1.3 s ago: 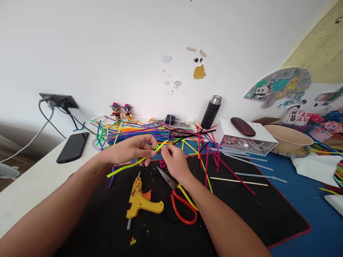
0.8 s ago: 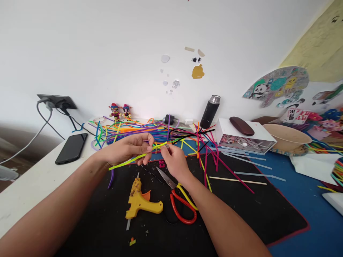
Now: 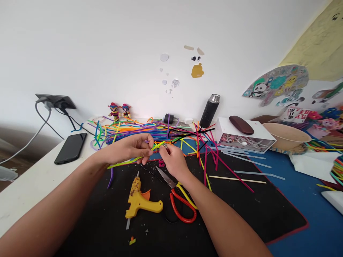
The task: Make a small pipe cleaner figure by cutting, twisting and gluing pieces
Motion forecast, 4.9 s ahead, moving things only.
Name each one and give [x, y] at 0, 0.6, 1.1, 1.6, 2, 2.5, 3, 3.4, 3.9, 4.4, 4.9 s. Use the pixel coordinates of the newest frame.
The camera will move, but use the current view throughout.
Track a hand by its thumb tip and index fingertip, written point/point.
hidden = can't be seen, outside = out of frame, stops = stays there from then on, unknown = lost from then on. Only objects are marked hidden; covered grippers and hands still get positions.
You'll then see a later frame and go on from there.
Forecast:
neon yellow pipe cleaners: [137, 158] [136, 160] [139, 158] [139, 155] [138, 156] [136, 156] [137, 157] [138, 158] [138, 158] [131, 150] [133, 150]
left hand: [156, 153]/[151, 149] [156, 155]/[151, 151] [155, 149]/[151, 148] [154, 147]/[150, 146] [155, 149]/[151, 146] [154, 149]/[149, 146] [155, 150]/[150, 147] [156, 151]/[151, 149] [156, 152]/[152, 149] [149, 141]/[145, 138] [150, 143]/[145, 141]
right hand: [160, 146]/[166, 157] [161, 145]/[166, 156] [159, 148]/[165, 157] [159, 147]/[165, 157] [158, 148]/[164, 158] [151, 150]/[161, 160] [157, 147]/[164, 159] [157, 148]/[163, 159] [158, 147]/[164, 158] [154, 146]/[152, 160] [176, 156]/[182, 162]

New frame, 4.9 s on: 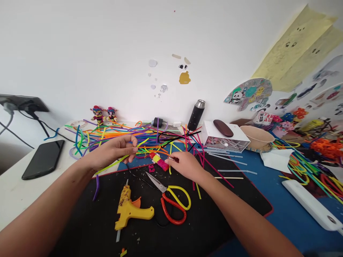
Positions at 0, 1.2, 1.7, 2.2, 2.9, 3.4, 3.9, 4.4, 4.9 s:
neon yellow pipe cleaners: [122, 158] [128, 158] [130, 159] [130, 160] [130, 160] [131, 161] [129, 165] [121, 164] [115, 161]
teal lighter: hidden hidden hidden hidden [174, 133] [164, 141] [147, 141] [145, 152] [139, 159]
left hand: [140, 150]/[135, 148] [144, 150]/[139, 151] [146, 151]/[140, 153] [146, 151]/[141, 154] [147, 151]/[142, 153] [148, 147]/[149, 148] [151, 151]/[143, 159] [144, 153]/[136, 158] [141, 151]/[135, 156]
right hand: [166, 160]/[172, 166] [173, 136]/[171, 139] [169, 133]/[169, 136] [168, 136]/[169, 135] [175, 134]/[177, 138] [166, 138]/[169, 149] [150, 140]/[150, 150] [150, 146]/[149, 153] [135, 155]/[137, 160]

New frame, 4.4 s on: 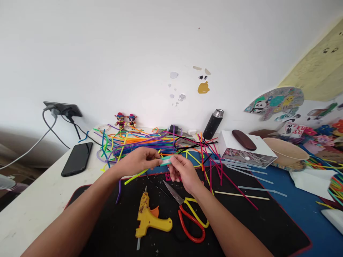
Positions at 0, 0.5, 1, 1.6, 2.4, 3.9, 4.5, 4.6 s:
neon yellow pipe cleaners: [144, 171] [140, 169] [148, 163] [153, 171] [161, 157] [162, 161] stops
teal lighter: [166, 161] [160, 168] [168, 166] [171, 171] [173, 175] stops
left hand: [165, 162]/[157, 166] [163, 161]/[156, 164] [163, 154]/[159, 157] [170, 163]/[166, 163] [166, 158]/[163, 156] [168, 162]/[163, 160] stops
right hand: [171, 156]/[169, 162] [158, 165]/[158, 169] [168, 162]/[166, 167] [170, 161]/[166, 168] [170, 162]/[168, 175] [169, 163]/[172, 172] [169, 161]/[171, 172] [171, 160]/[170, 172]

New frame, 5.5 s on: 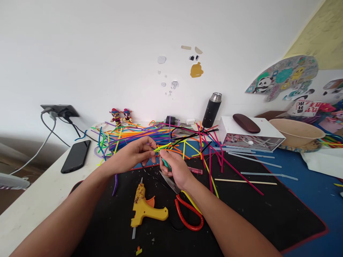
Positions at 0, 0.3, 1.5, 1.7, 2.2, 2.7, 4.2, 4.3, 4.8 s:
left hand: [158, 152]/[154, 150] [158, 151]/[154, 150] [165, 161]/[165, 161] [165, 161]/[165, 161] [164, 161]/[164, 159] [161, 161]/[163, 158] [156, 150]/[158, 153] [158, 151]/[157, 154] [159, 150]/[153, 160]
right hand: [160, 149]/[162, 163] [160, 151]/[165, 162] [160, 149]/[157, 164] [159, 150]/[159, 165] [158, 151]/[159, 168] [157, 152]/[158, 169] [161, 153]/[166, 164] stops

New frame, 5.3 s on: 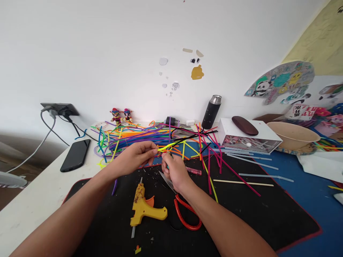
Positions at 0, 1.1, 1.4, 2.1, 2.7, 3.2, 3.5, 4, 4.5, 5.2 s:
neon yellow pipe cleaners: [159, 151] [157, 153] [145, 164] [144, 164] [157, 148] [157, 149] [157, 147] [157, 149] stops
teal lighter: [167, 165] [167, 165] [167, 163] [170, 162] [170, 163] [170, 163] [173, 160] [168, 164] stops
left hand: [161, 150]/[156, 157] [164, 155]/[156, 162] [161, 157]/[159, 166] [159, 159]/[157, 166] [154, 150]/[154, 152] [154, 150]/[153, 150] [153, 149]/[154, 149] [158, 151]/[154, 160] [162, 157]/[155, 164] [160, 154]/[154, 163]
right hand: [161, 155]/[166, 166] [162, 154]/[166, 163] [162, 153]/[167, 163] [165, 151]/[169, 162] [164, 151]/[168, 162] [164, 151]/[168, 163] [167, 150]/[170, 160] [163, 152]/[167, 163] [160, 155]/[165, 165] [159, 155]/[165, 166]

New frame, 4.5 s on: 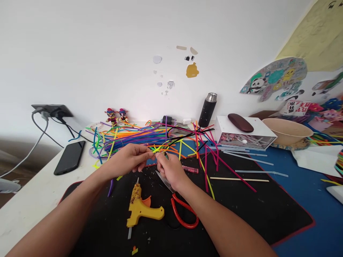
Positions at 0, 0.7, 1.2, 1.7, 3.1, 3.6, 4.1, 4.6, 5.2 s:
neon yellow pipe cleaners: [154, 151] [153, 150] [155, 150] [155, 150] [134, 163] [134, 162] [132, 163] [132, 163] [129, 158]
teal lighter: [162, 165] [162, 165] [163, 165] [162, 166] [169, 158] [165, 162] [159, 165] [159, 165] [169, 157]
left hand: [157, 157]/[151, 164] [156, 154]/[150, 163] [152, 154]/[151, 158] [150, 154]/[149, 156] [153, 155]/[152, 163] [152, 153]/[151, 161] [151, 154]/[149, 161] [151, 157]/[148, 164] [148, 146]/[146, 155]
right hand: [156, 154]/[161, 164] [155, 154]/[161, 166] [156, 155]/[160, 165] [155, 155]/[160, 165] [163, 147]/[166, 159] [159, 150]/[163, 162] [151, 158]/[158, 169] [152, 159]/[158, 170] [167, 140]/[166, 157]

